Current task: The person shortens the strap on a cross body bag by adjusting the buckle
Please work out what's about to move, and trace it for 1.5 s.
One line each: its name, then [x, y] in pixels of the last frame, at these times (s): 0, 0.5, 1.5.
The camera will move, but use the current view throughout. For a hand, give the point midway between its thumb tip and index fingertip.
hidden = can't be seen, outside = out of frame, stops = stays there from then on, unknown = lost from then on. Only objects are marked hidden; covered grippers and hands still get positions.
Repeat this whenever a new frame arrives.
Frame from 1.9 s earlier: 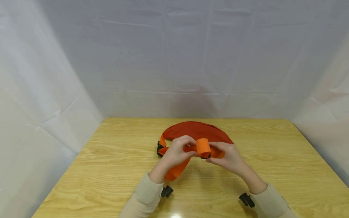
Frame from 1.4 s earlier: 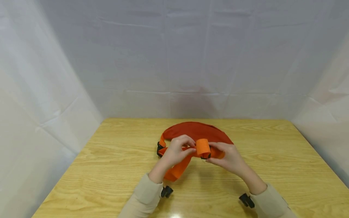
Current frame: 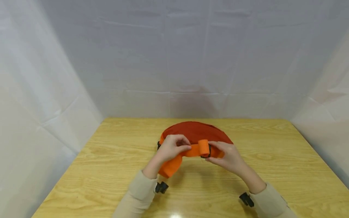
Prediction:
left hand: [186, 146] [176, 145] [156, 142]

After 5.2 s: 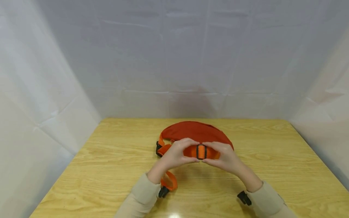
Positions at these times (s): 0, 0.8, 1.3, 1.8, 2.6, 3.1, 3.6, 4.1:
right hand: [197, 152] [203, 150] [204, 149] [203, 149] [201, 150] [201, 151] [202, 152] [204, 151]

